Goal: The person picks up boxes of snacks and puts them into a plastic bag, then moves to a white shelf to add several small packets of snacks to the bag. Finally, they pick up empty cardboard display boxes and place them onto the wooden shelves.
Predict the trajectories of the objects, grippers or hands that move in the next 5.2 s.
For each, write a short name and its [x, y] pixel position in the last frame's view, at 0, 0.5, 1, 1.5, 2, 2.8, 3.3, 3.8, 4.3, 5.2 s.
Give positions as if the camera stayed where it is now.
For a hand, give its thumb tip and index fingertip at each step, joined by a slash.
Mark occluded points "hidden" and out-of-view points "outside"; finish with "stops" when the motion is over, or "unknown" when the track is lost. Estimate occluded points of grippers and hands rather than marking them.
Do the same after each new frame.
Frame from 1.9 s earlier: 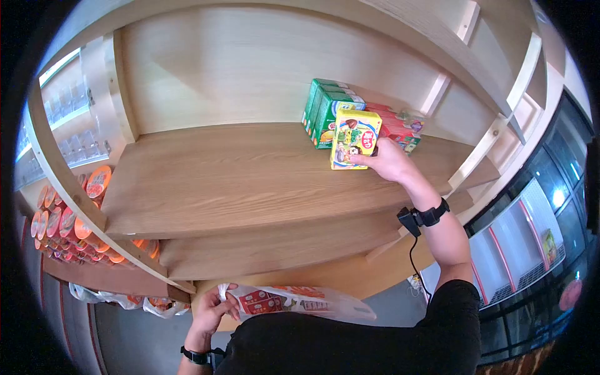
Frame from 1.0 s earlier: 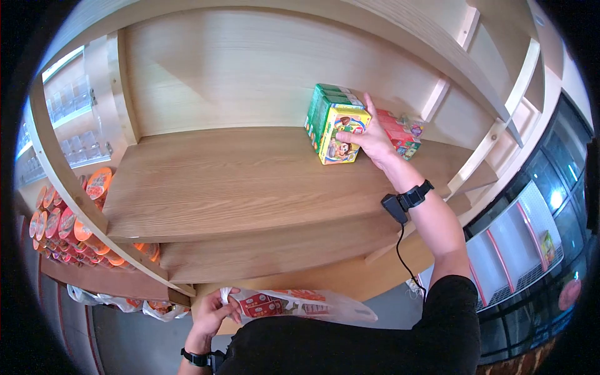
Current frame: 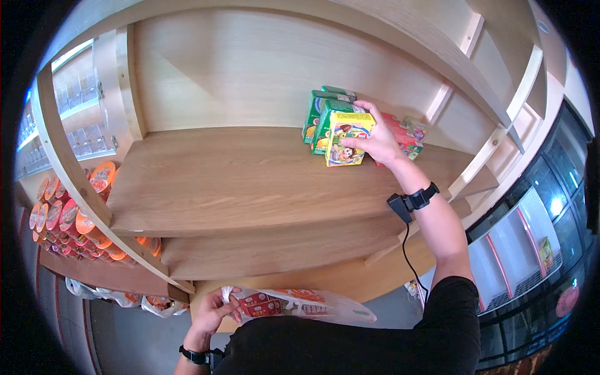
yellow snack box: [350, 139] [346, 134] [331, 130] [328, 135] [345, 152] [270, 312] [276, 301] [295, 300] [285, 304] [276, 297]
bunch of green snack boxes: [324, 118] [320, 115] [308, 113] [312, 108] [326, 120] [259, 295] [270, 290] [286, 303] [295, 303] [299, 304]
white printed plastic bag: [296, 306] [294, 304] [295, 304] [297, 304] [298, 303] [239, 285] [269, 294] [274, 299] stops
left hand: [235, 306]/[238, 292] [234, 306]/[237, 292] [235, 308]/[237, 294] [238, 307]/[240, 293] [240, 307]/[241, 292] [243, 294]/[245, 282] [246, 299]/[248, 287] stops
right hand: [342, 142]/[353, 105] [342, 137]/[351, 102] [326, 129]/[341, 98] [325, 142]/[338, 101] [338, 164]/[359, 109] [274, 315]/[266, 287] [288, 302]/[276, 284] [298, 308]/[299, 295] [296, 305]/[296, 293] [300, 309]/[300, 297]

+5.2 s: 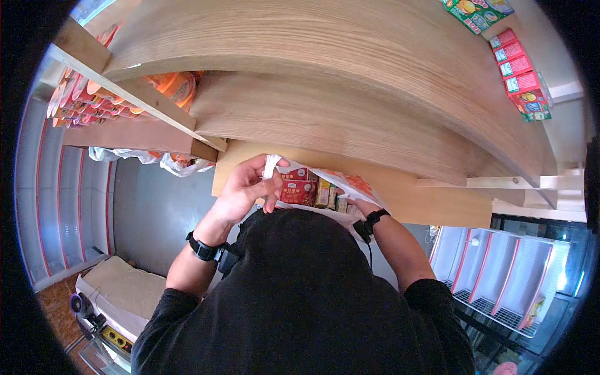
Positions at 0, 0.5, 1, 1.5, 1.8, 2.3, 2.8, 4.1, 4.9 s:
yellow snack box: [322, 193] [324, 191] [347, 198] [356, 208] [356, 205] [350, 202] hidden hidden hidden
bunch of green snack boxes: [337, 199] [335, 197] [361, 204] [370, 214] [371, 210] [365, 209] hidden hidden hidden
pair of red and green snack boxes: [526, 92] [526, 92] [526, 92] [522, 89] [521, 90] [535, 101] [337, 188] [306, 186] [317, 194]
red and green snack box: [513, 53] [513, 53] [513, 53] [513, 53] [513, 53] [513, 53] [513, 53] [513, 53] [515, 67]
white printed plastic bag: [323, 191] [324, 190] [349, 200] [354, 207] [356, 206] [355, 206] [378, 234] [357, 196] [355, 207]
right hand: [335, 206]/[341, 190] [338, 207]/[343, 191] [404, 236]/[391, 193] [529, 113]/[541, 76] [531, 118]/[544, 80] [543, 128]/[561, 104] [353, 214]/[365, 165] [320, 207]/[324, 184] [527, 88]/[530, 53]

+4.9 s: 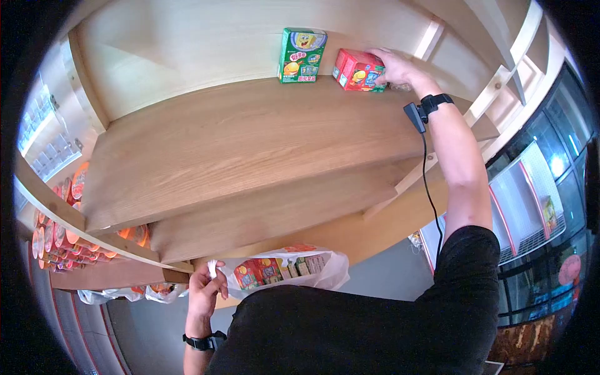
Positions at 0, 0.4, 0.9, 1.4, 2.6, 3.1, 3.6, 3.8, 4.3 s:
red and green snack box: [364, 74] [362, 75] [320, 121] stops
red and green snack box: [347, 59] [354, 53] [319, 85] [323, 84] [329, 85] stops
right hand: [379, 83]/[368, 51] [374, 83]/[369, 54] [329, 116]/[346, 74] [343, 113]/[356, 85] [349, 106]/[354, 89] stops

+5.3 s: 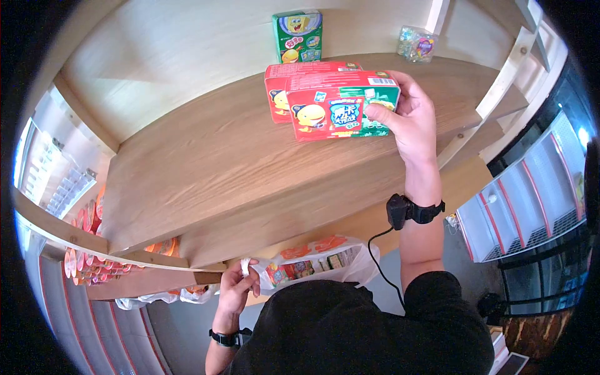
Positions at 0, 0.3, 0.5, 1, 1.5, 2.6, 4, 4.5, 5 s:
red and green snack box: [341, 109] [351, 91] [329, 123] [301, 149] [304, 130] [303, 127] [311, 137] [318, 109] [312, 111]
right hand: [364, 107]/[380, 72] [379, 110]/[397, 70] [364, 131]/[371, 94] [342, 186]/[354, 127] [335, 166]/[352, 97] [332, 162]/[353, 88] [342, 176]/[354, 101] [348, 150]/[341, 113] [337, 132]/[362, 56]

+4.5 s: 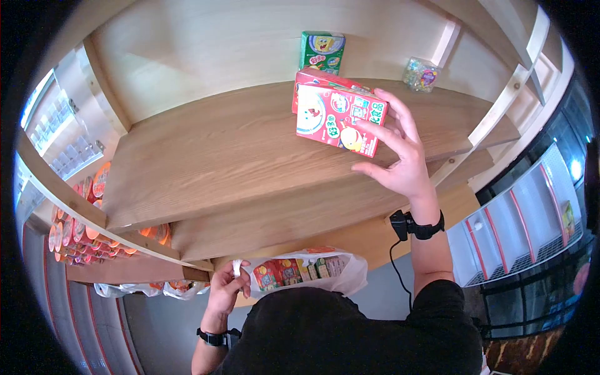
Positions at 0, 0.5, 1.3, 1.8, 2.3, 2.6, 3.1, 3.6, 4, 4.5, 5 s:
red and green snack box: [340, 119] [334, 120] [328, 131] [327, 144] stops
red and green snack box: [326, 81] [326, 81] [317, 100] [315, 110] stops
left hand: [245, 277]/[247, 264] [245, 277]/[246, 264] [244, 276]/[246, 264] [246, 276]/[247, 263] [247, 274]/[249, 262] [247, 274]/[249, 261] [244, 270]/[247, 259] [230, 254]/[240, 257] [231, 253]/[235, 263] stops
right hand: [358, 156]/[359, 124] [350, 141]/[381, 81] [338, 154]/[357, 85] [338, 161]/[352, 98] stops

